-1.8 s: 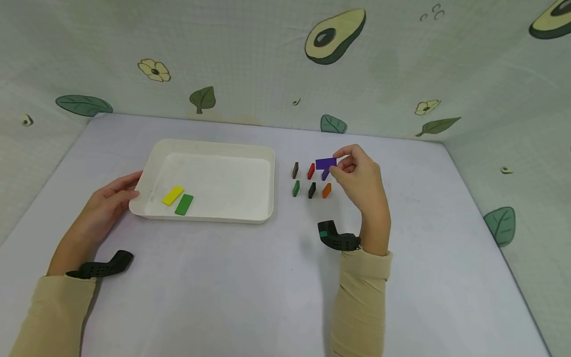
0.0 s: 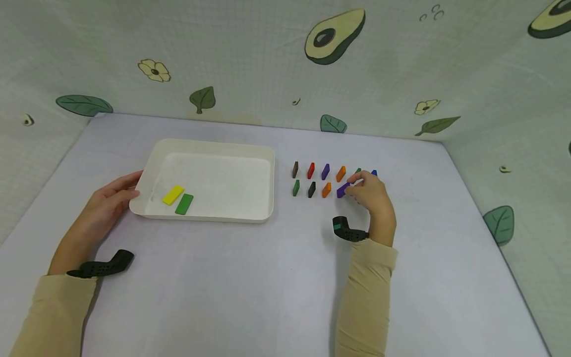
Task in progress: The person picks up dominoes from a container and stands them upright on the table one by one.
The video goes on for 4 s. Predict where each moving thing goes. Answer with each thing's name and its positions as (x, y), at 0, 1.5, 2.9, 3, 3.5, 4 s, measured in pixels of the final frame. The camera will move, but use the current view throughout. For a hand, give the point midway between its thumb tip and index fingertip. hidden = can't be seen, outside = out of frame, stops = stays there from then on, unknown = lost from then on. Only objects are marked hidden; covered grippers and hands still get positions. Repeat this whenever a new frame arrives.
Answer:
right hand: (352, 188) (351, 187) (345, 176) (341, 174) (313, 168) (289, 168)

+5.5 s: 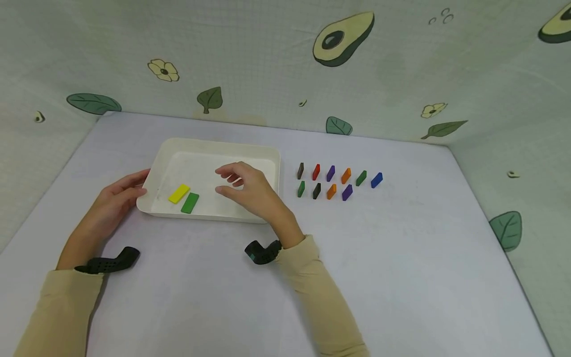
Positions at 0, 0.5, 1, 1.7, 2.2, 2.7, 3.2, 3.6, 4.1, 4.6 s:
yellow domino: (179, 193) (179, 193) (179, 193) (179, 193) (179, 193) (179, 193) (176, 197) (174, 198) (178, 203) (201, 205)
green domino: (190, 202) (190, 202) (190, 202) (190, 202) (190, 202) (190, 202) (190, 202) (190, 202) (190, 202) (205, 213)
right hand: (214, 181) (196, 188) (182, 189) (177, 189) (181, 186) (182, 188) (180, 193) (181, 197) (187, 204) (212, 205)

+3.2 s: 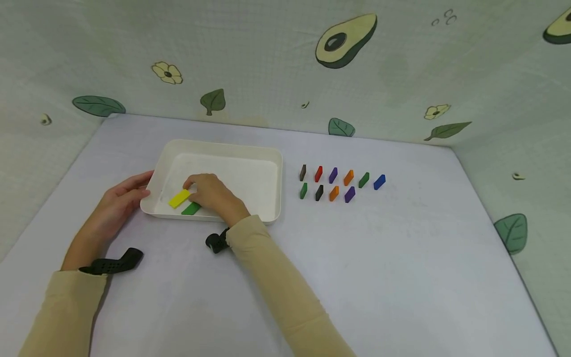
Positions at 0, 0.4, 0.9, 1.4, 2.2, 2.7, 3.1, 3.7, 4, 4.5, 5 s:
yellow domino: (179, 198) (177, 199) (181, 204) (203, 207) (233, 196) (251, 187) (269, 185) (302, 182) (319, 174) (357, 164) (381, 169)
green domino: (191, 209) (191, 209) (191, 209) (208, 214) (218, 207) stops
right hand: (183, 195) (184, 199) (190, 206) (214, 207) (244, 198) (262, 192) (282, 190) (315, 185) (334, 180) (374, 170) (398, 172)

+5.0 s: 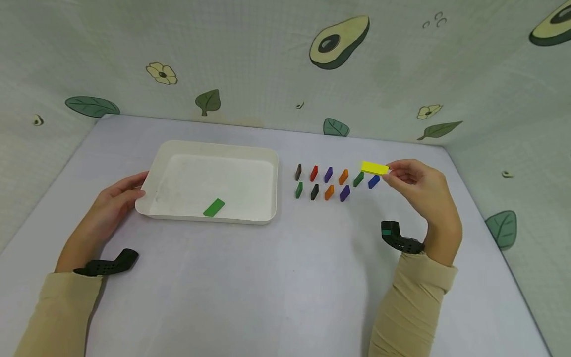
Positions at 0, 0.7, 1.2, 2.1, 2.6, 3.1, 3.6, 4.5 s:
yellow domino: (375, 169) (379, 183) (372, 190) (363, 196) stops
right hand: (391, 171) (394, 184) (385, 191) (373, 195) (370, 193) (369, 193) (369, 193) (364, 181)

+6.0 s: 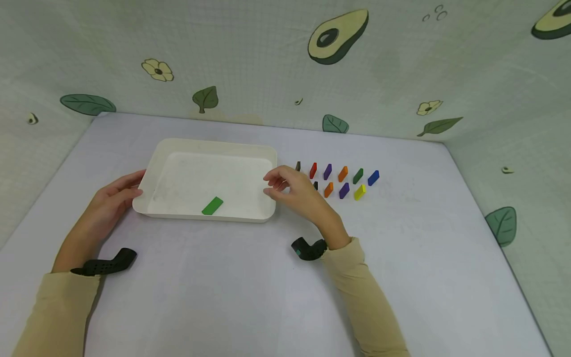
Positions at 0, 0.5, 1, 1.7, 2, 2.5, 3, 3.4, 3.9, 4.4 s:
right hand: (265, 187) (243, 195) (221, 199) (214, 205) (218, 208) (218, 209) (219, 208) (219, 207) (220, 202) (226, 197)

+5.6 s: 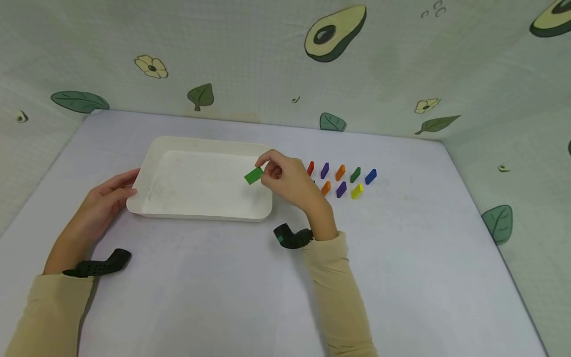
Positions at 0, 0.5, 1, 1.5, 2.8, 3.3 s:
green domino: (254, 176) (278, 166) (315, 158) (350, 159) (383, 182) (375, 189)
right hand: (262, 172) (287, 163) (328, 155) (365, 155) (396, 178) (387, 185)

